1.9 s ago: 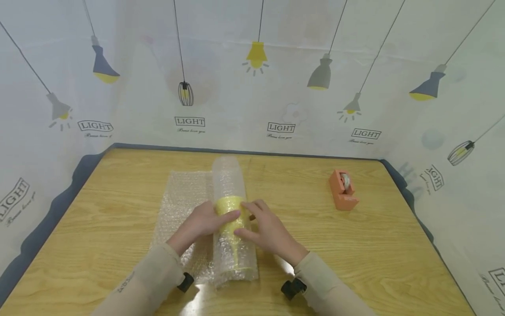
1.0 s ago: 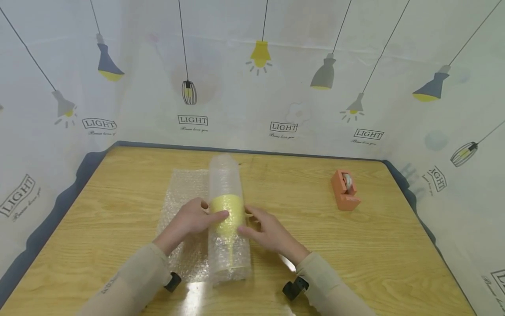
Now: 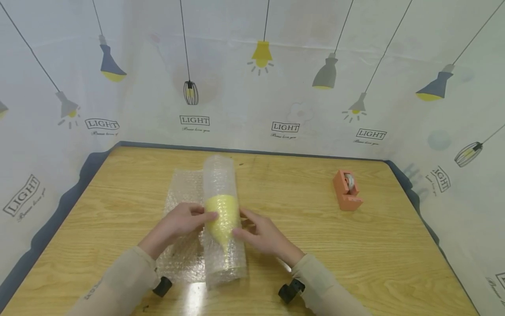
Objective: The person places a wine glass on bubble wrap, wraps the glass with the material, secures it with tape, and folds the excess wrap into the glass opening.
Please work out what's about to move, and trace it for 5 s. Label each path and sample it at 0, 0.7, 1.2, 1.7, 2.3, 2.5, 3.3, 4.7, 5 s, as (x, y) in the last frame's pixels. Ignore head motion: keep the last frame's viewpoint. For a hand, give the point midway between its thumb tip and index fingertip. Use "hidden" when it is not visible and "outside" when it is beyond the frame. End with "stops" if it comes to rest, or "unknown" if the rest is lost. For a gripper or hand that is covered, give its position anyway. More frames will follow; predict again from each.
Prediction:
yellow wine glass: (223, 221) (233, 222) (230, 222) (233, 222) (239, 221) (240, 221) (236, 222) (228, 222) (225, 222)
bubble wrap sheet: (211, 223) (221, 225) (219, 225) (224, 224) (231, 223) (232, 223) (228, 224) (222, 224) (219, 224)
left hand: (215, 211) (226, 213) (218, 212) (222, 208) (228, 208) (229, 206) (232, 211) (221, 202) (220, 202)
right hand: (236, 215) (243, 214) (240, 215) (245, 213) (251, 213) (251, 213) (247, 211) (243, 214) (241, 214)

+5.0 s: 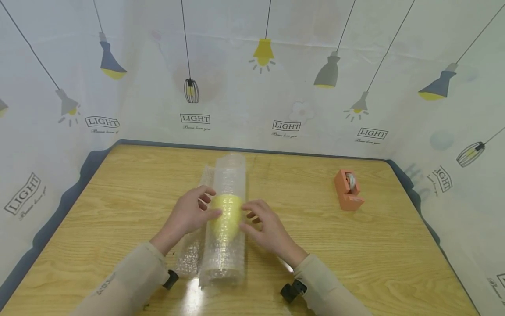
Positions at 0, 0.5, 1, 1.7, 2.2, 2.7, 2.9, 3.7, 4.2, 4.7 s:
yellow wine glass: (226, 221) (223, 221) (221, 221) (225, 219) (229, 219) (232, 220) (233, 220) (234, 220) (236, 220) (241, 214)
bubble wrap sheet: (220, 223) (219, 223) (218, 222) (225, 219) (229, 219) (232, 220) (233, 220) (234, 220) (236, 220) (243, 211)
left hand: (221, 201) (217, 202) (218, 200) (224, 214) (228, 212) (230, 214) (230, 215) (230, 213) (231, 212) (237, 204)
right hand: (242, 214) (239, 214) (236, 214) (243, 212) (244, 211) (245, 208) (245, 208) (247, 208) (249, 207) (256, 199)

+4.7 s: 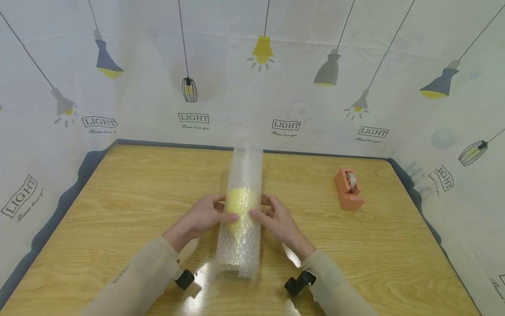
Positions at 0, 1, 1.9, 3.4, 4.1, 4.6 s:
yellow wine glass: (241, 214) (248, 206) (249, 210) (252, 212) stops
bubble wrap sheet: (242, 212) (249, 197) (251, 205) (253, 210) (254, 213) (251, 215)
left hand: (236, 204) (243, 194) (241, 199) (241, 197) (244, 198) (245, 203)
right hand: (256, 199) (260, 190) (262, 193) (267, 191) (268, 195) (267, 197)

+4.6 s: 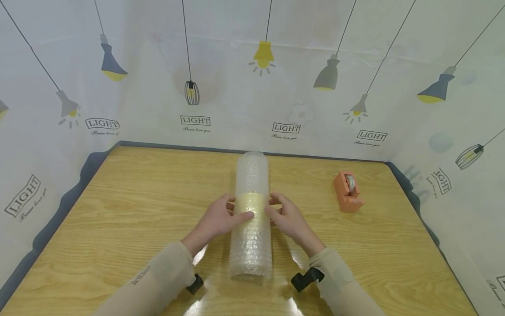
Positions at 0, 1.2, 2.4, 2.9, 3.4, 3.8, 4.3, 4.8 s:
right hand: (268, 199) (267, 199) (261, 200) (259, 200) (261, 200) (259, 201) (276, 196) (327, 187)

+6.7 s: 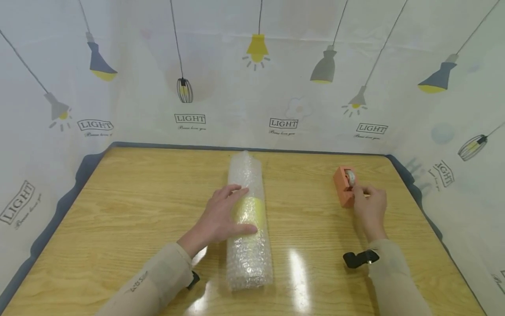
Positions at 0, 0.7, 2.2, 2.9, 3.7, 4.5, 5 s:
piece of clear tape: hidden (362, 202) (358, 204) (359, 207) (351, 211) (317, 214) (296, 214)
right hand: (349, 186) (362, 191) (353, 203) (359, 210) (345, 211) (313, 210) (293, 210)

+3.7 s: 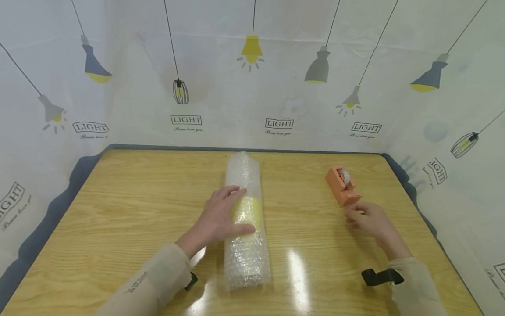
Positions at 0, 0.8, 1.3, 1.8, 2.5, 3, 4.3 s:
piece of clear tape: (347, 210) (313, 213) (292, 213) (269, 214) (255, 212) (251, 211) (249, 211)
right hand: (341, 209) (309, 209) (289, 209) (269, 211) (256, 211) stops

